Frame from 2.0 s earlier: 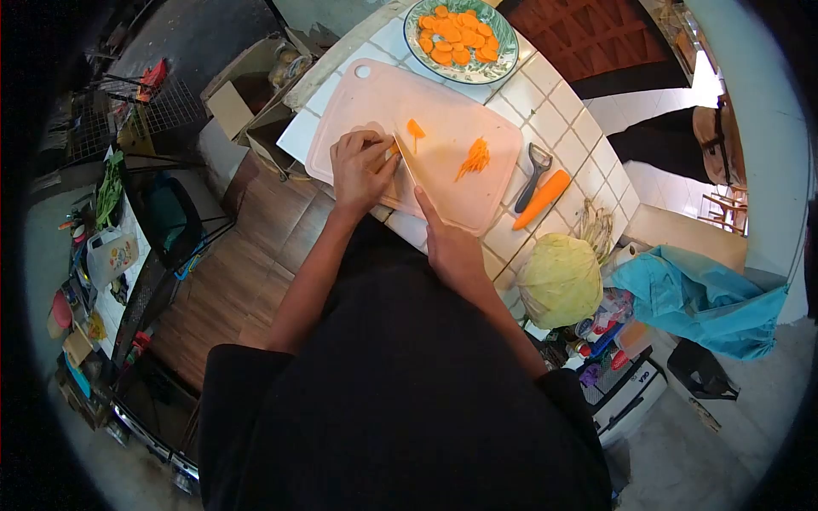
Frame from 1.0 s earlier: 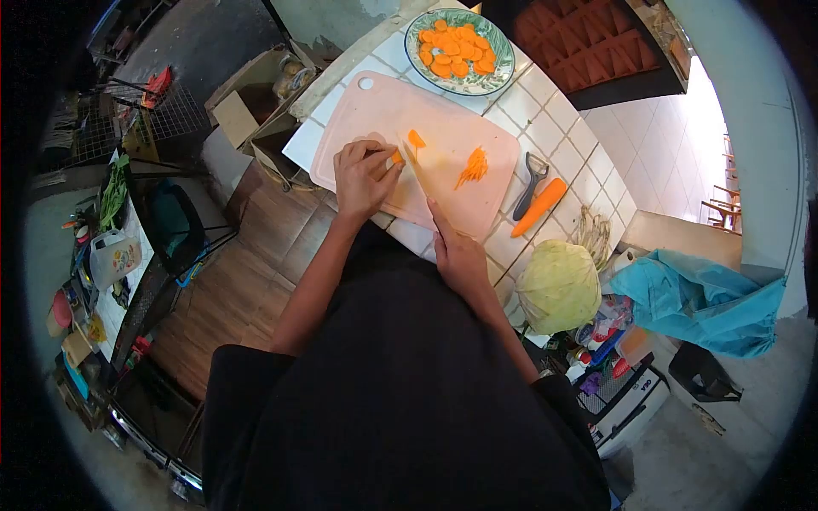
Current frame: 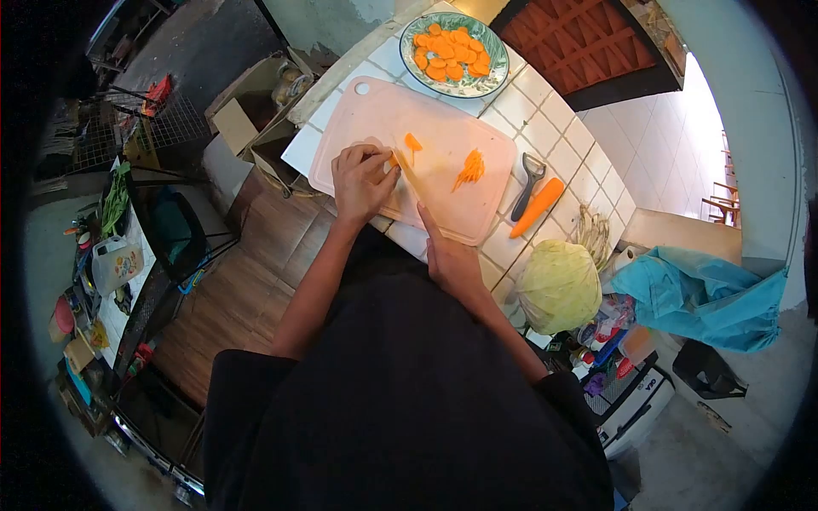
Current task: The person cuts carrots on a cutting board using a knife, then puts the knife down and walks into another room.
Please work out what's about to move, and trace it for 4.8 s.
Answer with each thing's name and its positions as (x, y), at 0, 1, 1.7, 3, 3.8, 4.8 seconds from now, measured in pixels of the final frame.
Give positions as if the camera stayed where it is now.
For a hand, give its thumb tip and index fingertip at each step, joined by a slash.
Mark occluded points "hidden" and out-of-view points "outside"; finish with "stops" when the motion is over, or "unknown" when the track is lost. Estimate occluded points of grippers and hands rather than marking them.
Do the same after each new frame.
black-handled kitchen knife: (418, 198) (423, 204) (460, 193) (464, 212) (476, 222) (471, 217)
small carrot slice piece: (392, 161) (394, 162) (403, 163) (410, 160) (404, 165) (403, 166)
left hand: (396, 171)/(390, 154) (397, 171)/(390, 153) (403, 174)/(400, 155) (402, 172)/(419, 160) (399, 174)/(407, 157) (396, 170)/(406, 165)
right hand: (431, 246)/(426, 203) (431, 246)/(433, 202) (444, 230)/(472, 201) (439, 241)/(464, 228) (450, 255)/(475, 244) (458, 254)/(470, 253)

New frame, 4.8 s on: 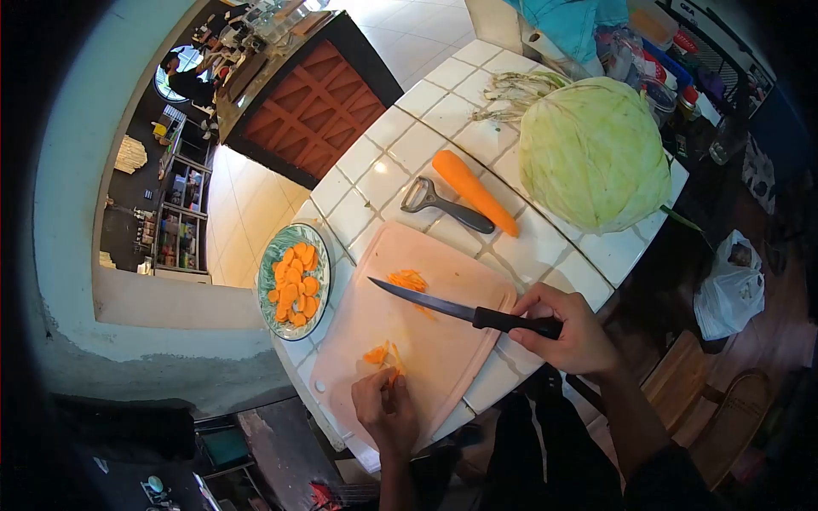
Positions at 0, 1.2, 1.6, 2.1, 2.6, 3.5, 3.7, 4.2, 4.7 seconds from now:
black-handled kitchen knife: (463, 312) (457, 226) (397, 194) (394, 201) (360, 183) (490, 327) (510, 340) (531, 343) (529, 345)
small carrot slice piece: (394, 376) (401, 398) (403, 398) (402, 397) (400, 397) (401, 383) (414, 380) (414, 375) (420, 375)
left hand: (399, 383)/(392, 373) (407, 402)/(395, 394) (401, 400)/(394, 396) (401, 400)/(393, 396) (397, 400)/(389, 398) (388, 377)/(387, 382) (404, 373)/(402, 378) (420, 383)/(408, 371) (428, 387)/(410, 366)
right hand: (516, 337)/(518, 318) (481, 204)/(486, 210) (415, 172)/(422, 181) (407, 172)/(419, 185) (377, 158)/(381, 161) (533, 304)/(532, 295) (554, 314)/(554, 308) (602, 312)/(588, 303) (591, 315)/(581, 308)

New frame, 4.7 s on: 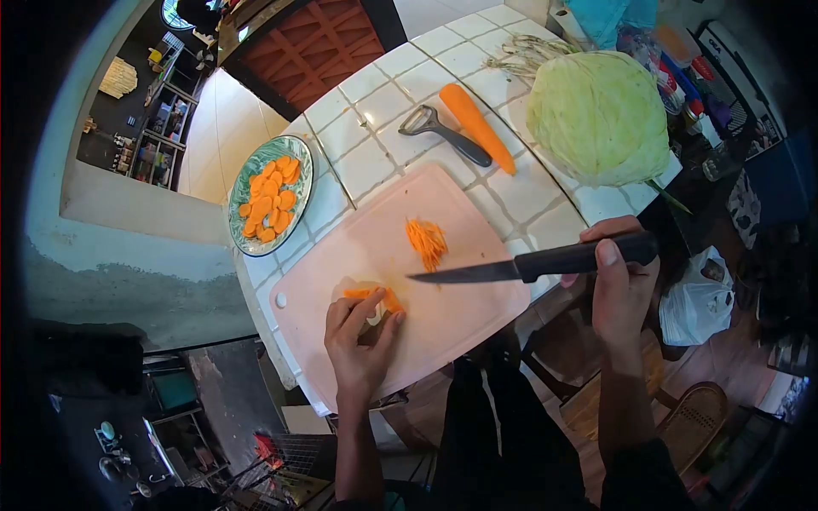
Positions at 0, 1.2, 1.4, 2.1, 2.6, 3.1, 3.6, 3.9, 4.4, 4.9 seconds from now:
black-handled kitchen knife: (527, 267) (461, 294) (450, 310) (446, 334) (439, 340) (437, 343) (436, 337) (432, 334) (435, 340) (450, 338)
right hand: (595, 241)/(583, 236) (495, 351)/(488, 300) (485, 362)/(474, 312) (476, 390)/(460, 342) (471, 406)/(450, 357) (464, 409)/(451, 358) (458, 400)/(448, 341) (457, 399)/(445, 341) (464, 401)/(448, 348) (476, 399)/(462, 345)

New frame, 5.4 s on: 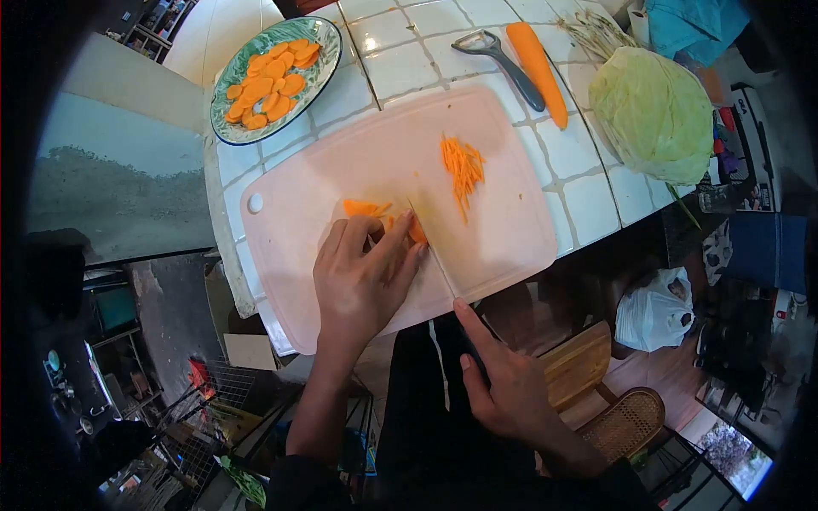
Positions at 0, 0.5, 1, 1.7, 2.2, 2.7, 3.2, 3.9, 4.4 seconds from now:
right hand: (464, 362)/(463, 298) (465, 364)/(459, 298) (468, 372)/(456, 298) (481, 379)/(465, 306) (477, 367)/(469, 295) (479, 376)/(463, 300) (477, 375)/(460, 301) (475, 369)/(468, 301) (475, 376)/(470, 307)

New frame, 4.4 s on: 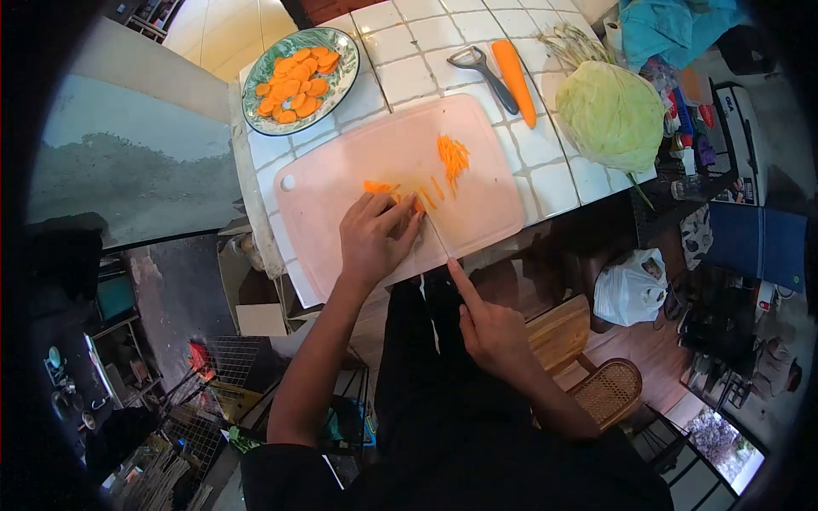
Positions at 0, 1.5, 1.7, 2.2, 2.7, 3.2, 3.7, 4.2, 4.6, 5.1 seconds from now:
black-handled kitchen knife: (446, 250) (460, 243) (447, 250) (444, 249) (434, 232) (463, 241) (491, 167) (481, 172) (481, 172) hidden
left hand: (416, 216)/(412, 197) (416, 216)/(412, 200) (415, 215)/(412, 198) (416, 215)/(411, 200) (416, 215)/(411, 201) (419, 216)/(415, 200) (424, 211)/(423, 192) (362, 396)/(352, 367) (252, 465)/(266, 442) (198, 459)/(196, 447)
right hand: (462, 314)/(458, 259) (476, 302)/(471, 246) (466, 309)/(460, 252) (462, 315)/(455, 255) (452, 301)/(441, 239) (476, 295)/(476, 235) (502, 213)/(507, 176) (385, 406)/(378, 392) (271, 474)/(275, 479) (189, 383)/(198, 387)

